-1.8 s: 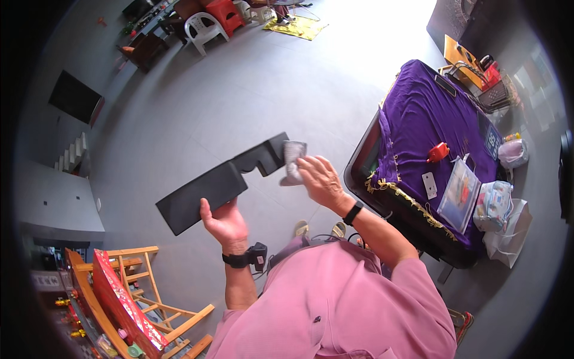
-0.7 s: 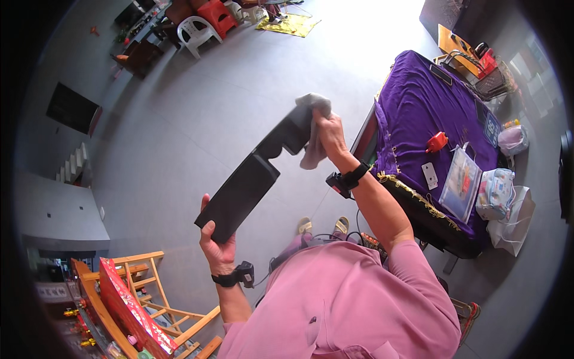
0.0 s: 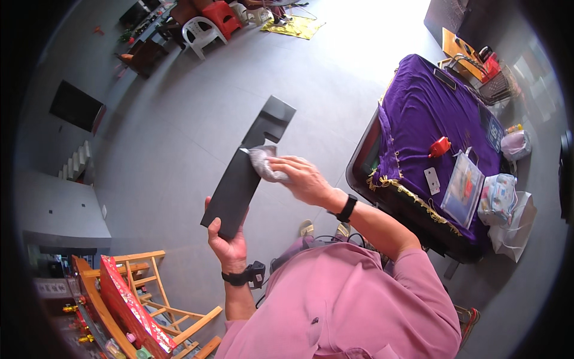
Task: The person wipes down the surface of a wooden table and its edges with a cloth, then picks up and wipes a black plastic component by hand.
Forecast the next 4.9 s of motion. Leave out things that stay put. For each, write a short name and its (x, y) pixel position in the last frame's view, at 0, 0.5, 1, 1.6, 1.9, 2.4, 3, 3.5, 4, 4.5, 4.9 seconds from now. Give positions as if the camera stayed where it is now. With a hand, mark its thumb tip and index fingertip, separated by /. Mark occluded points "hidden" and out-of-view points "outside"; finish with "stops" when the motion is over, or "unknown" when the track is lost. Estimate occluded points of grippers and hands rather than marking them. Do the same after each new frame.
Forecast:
long black notched plastic component: (248, 163) (261, 161) (269, 166) (260, 161) (250, 154) (275, 160) (271, 160) (285, 160) (269, 163) (266, 162) (262, 155)
grey cleaning cloth: (265, 162) (299, 117) (282, 131) (261, 143) (285, 155) (300, 109) (307, 143) (304, 137) (284, 152) (269, 151) (276, 151)
left hand: (216, 219)/(209, 198) (225, 222)/(216, 195) (239, 213)/(230, 189) (225, 211)/(224, 191) (213, 212)/(213, 194) (235, 215)/(231, 193) (241, 223)/(229, 200) (281, 224)/(275, 188) (264, 214)/(263, 183) (255, 199)/(260, 181) (256, 198)/(254, 176)
right hand: (280, 180)/(276, 167) (302, 142)/(292, 133) (285, 156)/(279, 148) (279, 176)/(263, 160) (294, 174)/(283, 160) (303, 144)/(297, 123) (321, 130)/(315, 131) (299, 137)/(303, 129) (279, 185)/(273, 174) (267, 190)/(256, 177) (276, 165)/(273, 146)

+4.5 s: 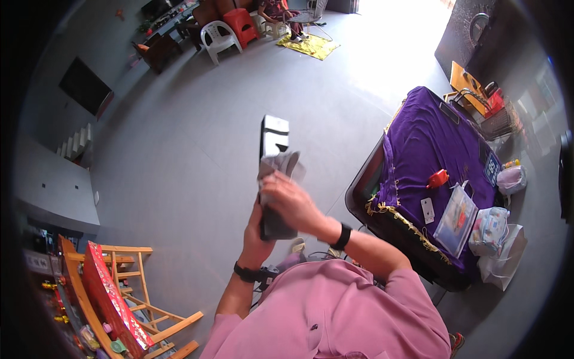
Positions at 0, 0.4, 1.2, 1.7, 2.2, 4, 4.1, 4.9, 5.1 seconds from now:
long black notched plastic component: (275, 177) (272, 170) (253, 167) (236, 165) (290, 173) (264, 162) (259, 159) (280, 176) (286, 182)
grey cleaning cloth: (280, 167) (285, 167) (278, 190) (279, 216) (308, 158) (290, 184) (288, 192) (285, 151) (299, 121)
left hand: (260, 211)/(267, 195) (261, 210)/(261, 189) (255, 206)/(250, 187) (242, 203)/(239, 186) (278, 221)/(277, 196) (261, 205)/(254, 183) (256, 202)/(249, 181) (262, 218)/(263, 195) (267, 231)/(268, 203)
right hand: (273, 204)/(264, 190) (285, 182)/(283, 162) (280, 201)/(281, 176) (277, 215)/(273, 198) (304, 159)/(303, 152) (291, 186)/(281, 184) (287, 195)/(279, 194) (271, 189)/(263, 159) (290, 149)/(289, 122)

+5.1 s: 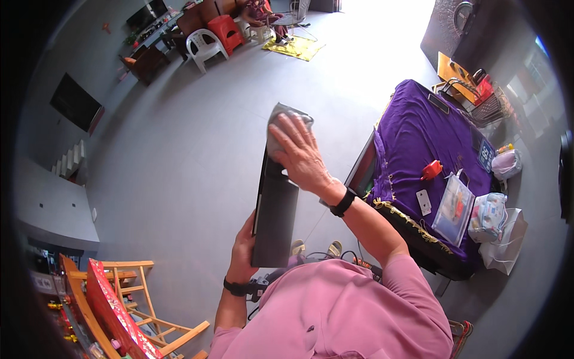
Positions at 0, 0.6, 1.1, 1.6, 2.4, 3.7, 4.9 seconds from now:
long black notched plastic component: (280, 185) (285, 198) (284, 195) (268, 185) (276, 186) (242, 185) (245, 203)
grey cleaning cloth: (288, 124) (317, 139) (308, 142) (286, 172) (297, 173) (286, 204) (304, 215)
left hand: (264, 235)/(263, 208) (257, 237)/(264, 218) (279, 233)/(268, 204) (264, 210)/(258, 195) (267, 212)/(269, 204) (243, 210)/(239, 201) (211, 205)/(204, 195)
right hand: (281, 152)/(278, 125) (314, 127)/(306, 123) (306, 140)/(298, 137) (285, 174)/(276, 170) (302, 159)/(280, 162) (288, 197)/(282, 196) (302, 221)/(284, 216)

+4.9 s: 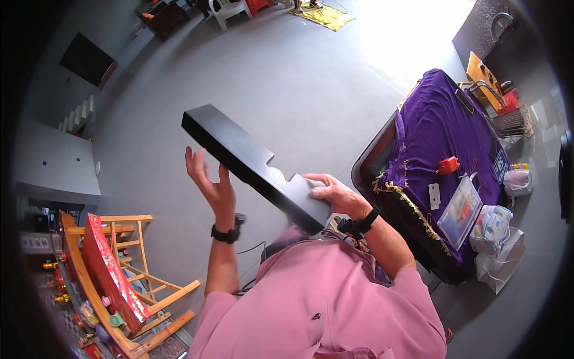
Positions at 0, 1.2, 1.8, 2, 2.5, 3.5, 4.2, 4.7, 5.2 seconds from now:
long black notched plastic component: (253, 165) (298, 174) (262, 162) (259, 165) (264, 170) (296, 168) (286, 164) (287, 170) (296, 164)
grey cleaning cloth: (314, 187) (298, 86) (279, 171) (278, 183) (299, 196) (298, 92) (286, 105) (300, 102) (308, 117)
left hand: (215, 164)/(209, 152) (274, 164)/(302, 169) (239, 155)/(263, 152) (243, 158)/(263, 151) (250, 162)/(270, 161) (296, 183)/(280, 154) (295, 175)/(269, 149) (300, 178)/(281, 151) (292, 169)/(287, 154)
right hand: (312, 193)/(293, 184) (302, 87)/(298, 84) (280, 176)/(277, 177) (287, 193)/(278, 173) (302, 197)/(300, 193) (310, 97)/(304, 84) (286, 129)/(295, 102) (308, 93)/(288, 99) (304, 117)/(294, 124)

